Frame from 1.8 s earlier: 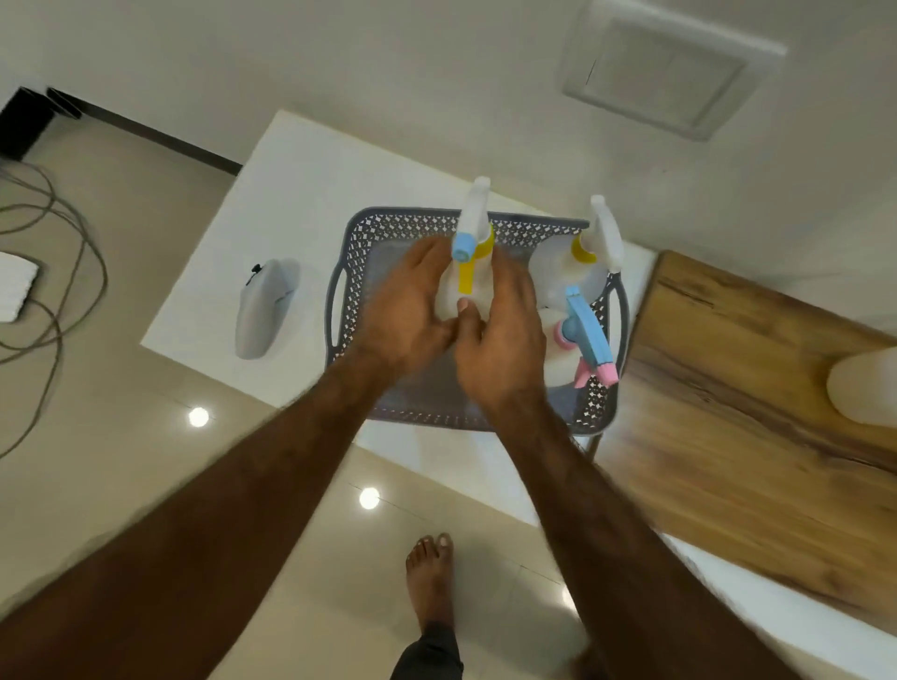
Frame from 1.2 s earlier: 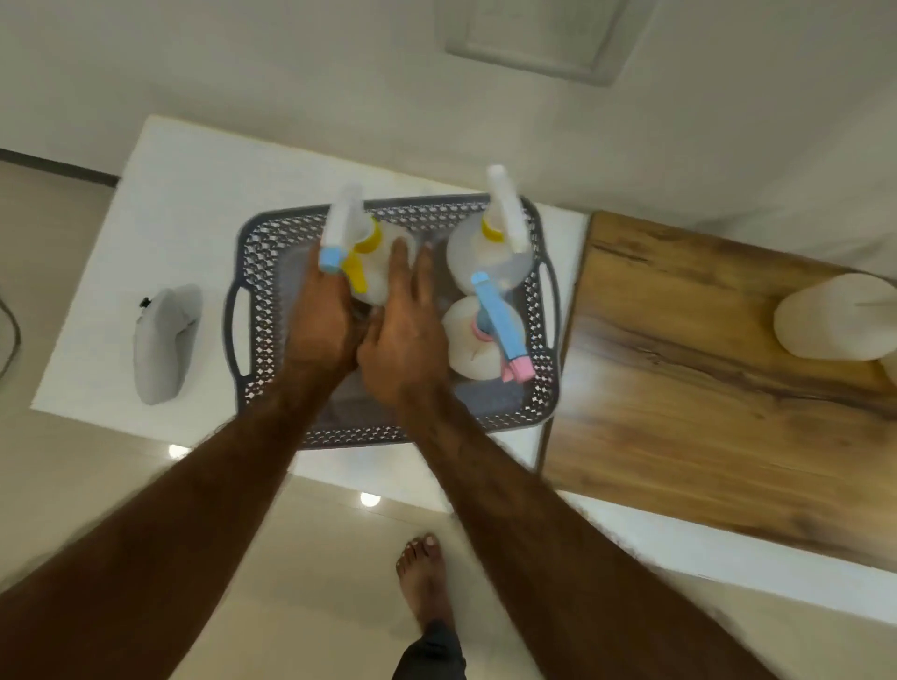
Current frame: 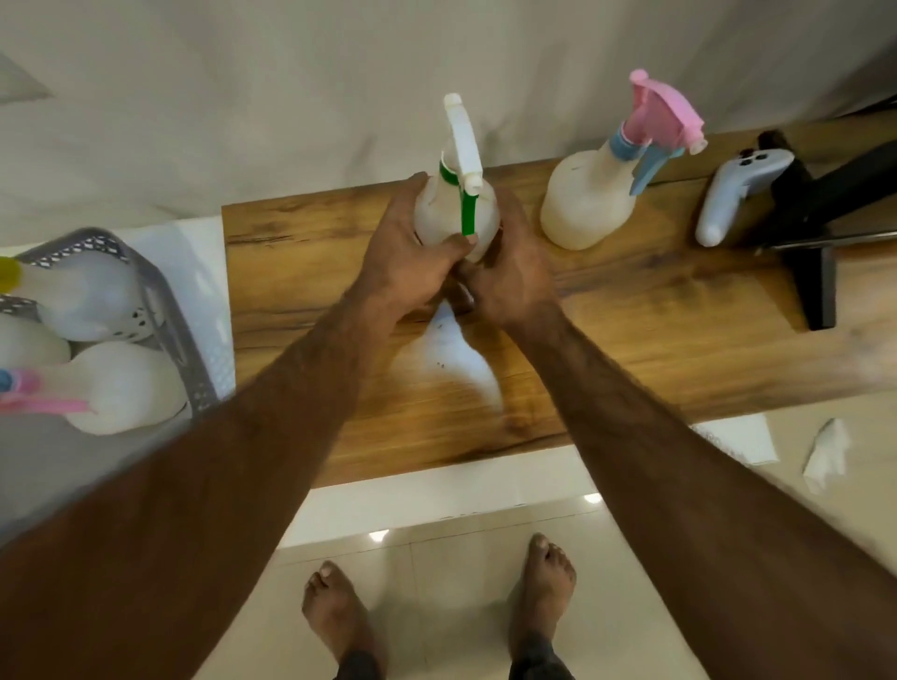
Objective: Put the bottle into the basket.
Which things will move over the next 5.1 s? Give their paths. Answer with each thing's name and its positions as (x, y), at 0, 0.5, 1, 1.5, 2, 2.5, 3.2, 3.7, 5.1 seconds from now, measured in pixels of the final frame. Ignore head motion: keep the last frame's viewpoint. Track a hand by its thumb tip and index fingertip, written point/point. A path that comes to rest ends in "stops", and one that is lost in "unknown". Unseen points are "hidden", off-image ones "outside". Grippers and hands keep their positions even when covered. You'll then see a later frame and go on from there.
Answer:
spray bottle with green collar and trigger: (457, 210) (173, 444) outside (104, 395) outside stops
spray bottle with pink head and blue trigger: (594, 191) (594, 191) (594, 191) (594, 191) (594, 191) (589, 190) (478, 203) outside outside
left hand: (473, 248)/(426, 184) (241, 508)/(226, 454) outside (264, 549)/(281, 555) (280, 487)/(269, 481) (587, 242)/(561, 178) (487, 245)/(414, 164) outside outside
right hand: (442, 255)/(480, 201) (161, 526)/(245, 406) outside (21, 487)/(44, 413) (413, 399)/(422, 387) (580, 247)/(627, 196) (456, 253)/(510, 179) outside outside

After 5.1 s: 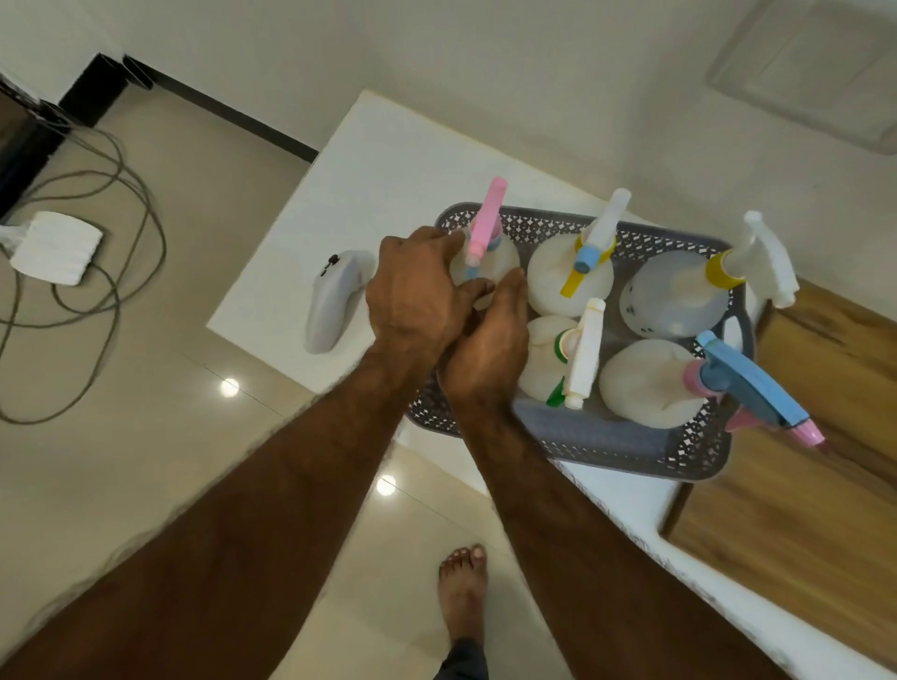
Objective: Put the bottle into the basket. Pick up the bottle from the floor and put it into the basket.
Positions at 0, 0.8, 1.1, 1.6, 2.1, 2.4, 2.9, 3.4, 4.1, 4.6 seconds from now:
spray bottle with pink head and blue trigger: (485, 252) (482, 272) stops
spray bottle with yellow tip and yellow trigger: outside outside outside outside outside outside outside outside (563, 553) (440, 385)
left hand: (494, 270)/(461, 242) (641, 516)/(632, 496) outside outside outside outside outside outside (617, 651)/(547, 522) (441, 375)/(404, 308)
right hand: (477, 271)/(473, 268) (648, 557)/(652, 506) outside outside outside outside outside outside (563, 649)/(601, 555) (459, 407)/(451, 349)

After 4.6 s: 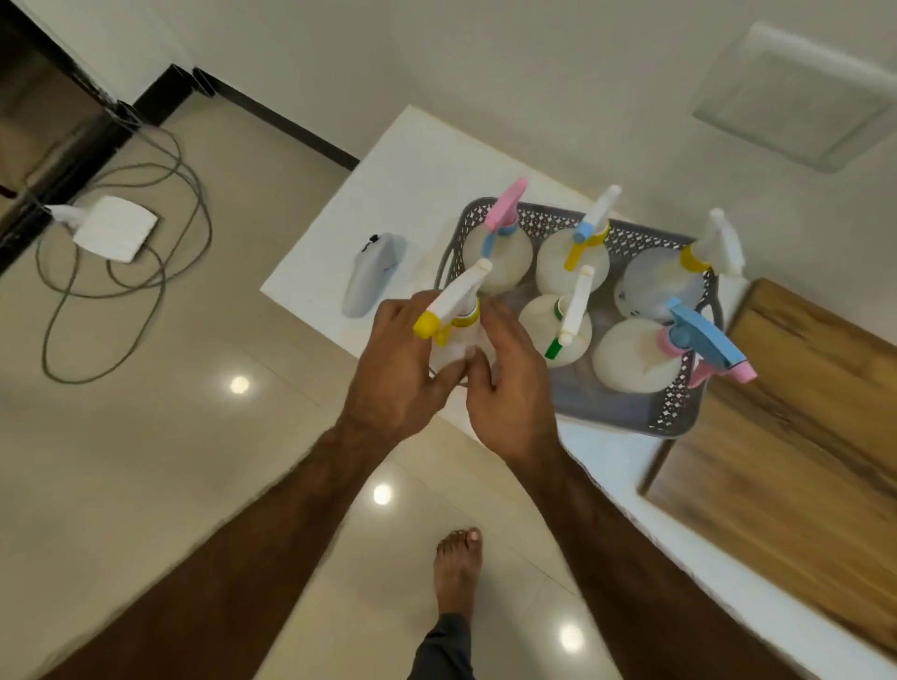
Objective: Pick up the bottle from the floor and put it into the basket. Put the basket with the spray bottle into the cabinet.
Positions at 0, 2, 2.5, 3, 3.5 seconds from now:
spray bottle with blue tip and yellow trigger: (575, 259) (702, 350) outside outside outside
spray bottle with green collar and trigger: (556, 327) (657, 431) outside outside outside
spray bottle with pink head and blue trigger: (498, 252) (597, 313) outside outside outside
spray bottle with yellow tip and yellow trigger: (460, 336) (555, 390) outside outside outside
gray perforated plastic basket: (575, 317) (671, 421) outside outside outside
spray bottle with white head and yellow collar: (662, 282) (802, 395) outside outside outside
spray bottle with blue head and pink tip: (641, 353) (714, 464) outside outside outside
left hand: (462, 323)/(438, 266) (516, 397)/(516, 373) unknown
right hand: (474, 350)/(472, 303) (864, 483)/(818, 497) outside outside outside

